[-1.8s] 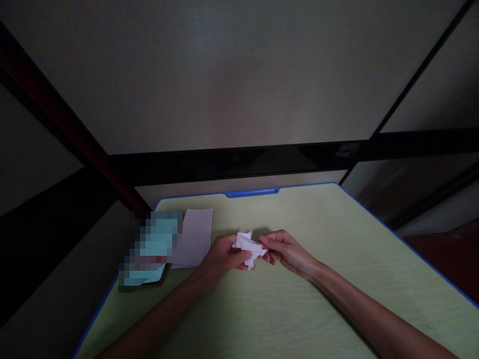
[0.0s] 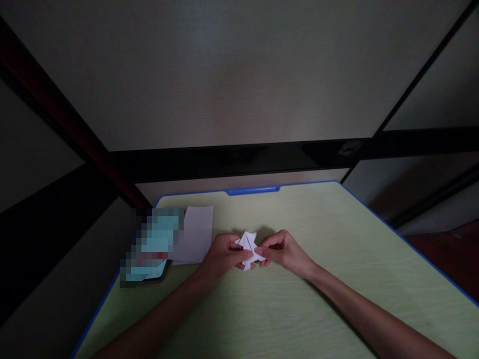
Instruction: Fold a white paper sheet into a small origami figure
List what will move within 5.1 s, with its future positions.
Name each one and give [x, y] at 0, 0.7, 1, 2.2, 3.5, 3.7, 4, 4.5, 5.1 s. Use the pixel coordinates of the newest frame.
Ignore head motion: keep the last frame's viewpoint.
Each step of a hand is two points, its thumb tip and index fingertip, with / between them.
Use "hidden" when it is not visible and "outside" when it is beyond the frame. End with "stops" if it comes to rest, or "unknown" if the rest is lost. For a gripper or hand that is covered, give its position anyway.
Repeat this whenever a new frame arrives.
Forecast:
left hand: [257, 254]/[256, 251] [260, 253]/[257, 246] [261, 260]/[258, 254] [263, 264]/[262, 257] [263, 257]/[254, 256] stops
right hand: [254, 255]/[257, 261] [253, 251]/[254, 259] [262, 235]/[260, 231] [258, 246]/[263, 255] [259, 258]/[260, 249] [259, 259]/[260, 249] [257, 260]/[260, 251] [257, 247]/[260, 254] [256, 245]/[260, 253]

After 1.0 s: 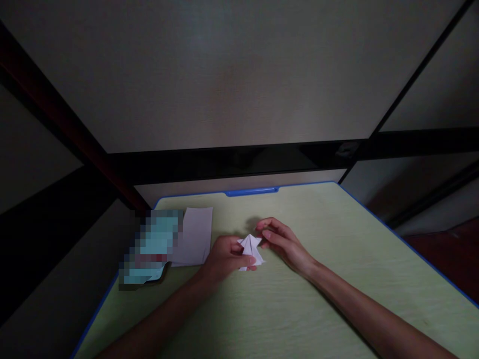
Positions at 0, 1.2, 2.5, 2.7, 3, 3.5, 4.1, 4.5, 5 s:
right hand: [261, 236]/[259, 232] [257, 247]/[262, 256] [258, 259]/[259, 250] [258, 259]/[259, 250] [256, 261]/[259, 252] [256, 248]/[260, 255] [255, 246]/[259, 253] [253, 247]/[258, 255] [252, 248]/[258, 256]

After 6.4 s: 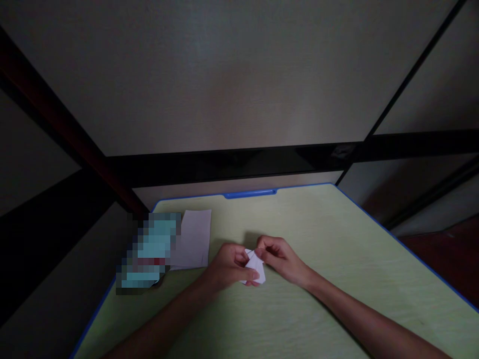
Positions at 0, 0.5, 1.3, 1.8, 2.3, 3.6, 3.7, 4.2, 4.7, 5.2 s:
folded white origami paper: [254, 266] [255, 256] [253, 243] [254, 243] [255, 248] [257, 266] [257, 261] [253, 249] [252, 246] [253, 245]
left hand: [263, 278]/[257, 272] [255, 247]/[258, 256] [251, 247]/[251, 259] [255, 249]/[253, 259] [257, 254]/[253, 265] [259, 256]/[254, 271] [258, 254]/[253, 267] [255, 253]/[253, 263] [255, 253]/[254, 264] [255, 255]/[251, 268]
right hand: [255, 250]/[263, 260] [258, 239]/[263, 249] [255, 245]/[265, 256] [254, 252]/[259, 269] [257, 248]/[263, 258] [256, 252]/[271, 269] [256, 249]/[267, 265] [254, 254]/[260, 267] stops

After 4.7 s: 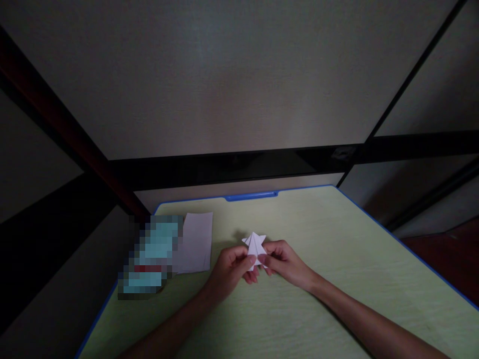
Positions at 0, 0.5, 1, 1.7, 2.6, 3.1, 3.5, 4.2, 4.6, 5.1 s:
folded white origami paper: [255, 249] [256, 249] [254, 244] [257, 249] [252, 263] [255, 267] [258, 267] [254, 244] stops
left hand: [258, 257]/[256, 268] [258, 258]/[255, 272] [258, 253]/[255, 267] [259, 258]/[255, 277] [256, 254]/[250, 263] [262, 264]/[258, 266] [262, 260]/[262, 268] [255, 250]/[255, 265] [249, 244]/[252, 249] [251, 247]/[250, 254]
right hand: [257, 258]/[264, 272] [256, 259]/[266, 272] [257, 252]/[262, 269] [257, 259]/[266, 278] [254, 249]/[262, 261] [257, 249]/[262, 260] [260, 247]/[267, 260] [259, 247]/[264, 242] [259, 250]/[267, 246] [259, 248]/[263, 250]

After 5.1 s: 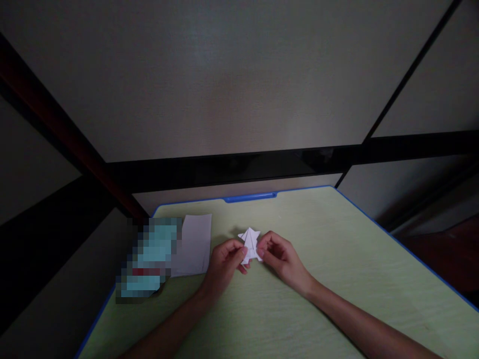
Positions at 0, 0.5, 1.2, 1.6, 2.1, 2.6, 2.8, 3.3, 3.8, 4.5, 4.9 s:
left hand: [250, 249]/[249, 256] [250, 250]/[247, 258] [251, 250]/[248, 255] [251, 251]/[247, 253] [250, 252]/[243, 248] [248, 265]/[254, 253] [246, 260]/[255, 258] [249, 260]/[255, 259] [249, 257]/[255, 259] [247, 250]/[248, 257] [247, 248]/[249, 254]
right hand: [257, 250]/[261, 252] [254, 258]/[252, 252] [254, 253]/[261, 251] [254, 257]/[255, 252] [259, 256]/[253, 257] [258, 256]/[256, 263] [257, 257]/[256, 263] [256, 256]/[252, 260] [255, 255]/[250, 260] [252, 246]/[250, 255] [250, 246]/[246, 253]

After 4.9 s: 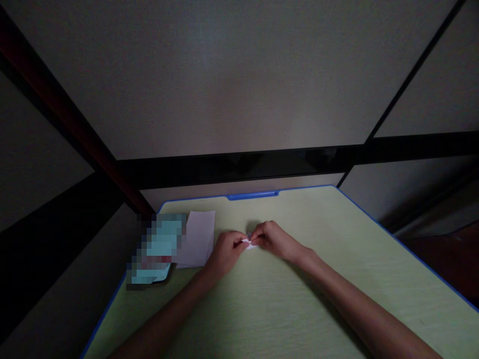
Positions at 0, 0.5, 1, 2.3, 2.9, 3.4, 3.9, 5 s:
folded white origami paper: [249, 241] [250, 240] [250, 239] [253, 242] [264, 245] [264, 238] [263, 238] [261, 241]
left hand: [249, 243]/[251, 248] [249, 242]/[252, 241] [249, 242]/[254, 240] [252, 249]/[253, 253] [253, 252]/[260, 256] [267, 245]/[265, 250] [263, 243]/[263, 249] [261, 242]/[261, 250]
right hand: [252, 241]/[248, 247] [253, 241]/[250, 243] [253, 241]/[256, 238] [256, 232]/[256, 242] [263, 241]/[265, 239] [266, 234]/[265, 235] [263, 235]/[263, 236] [262, 237]/[262, 238]

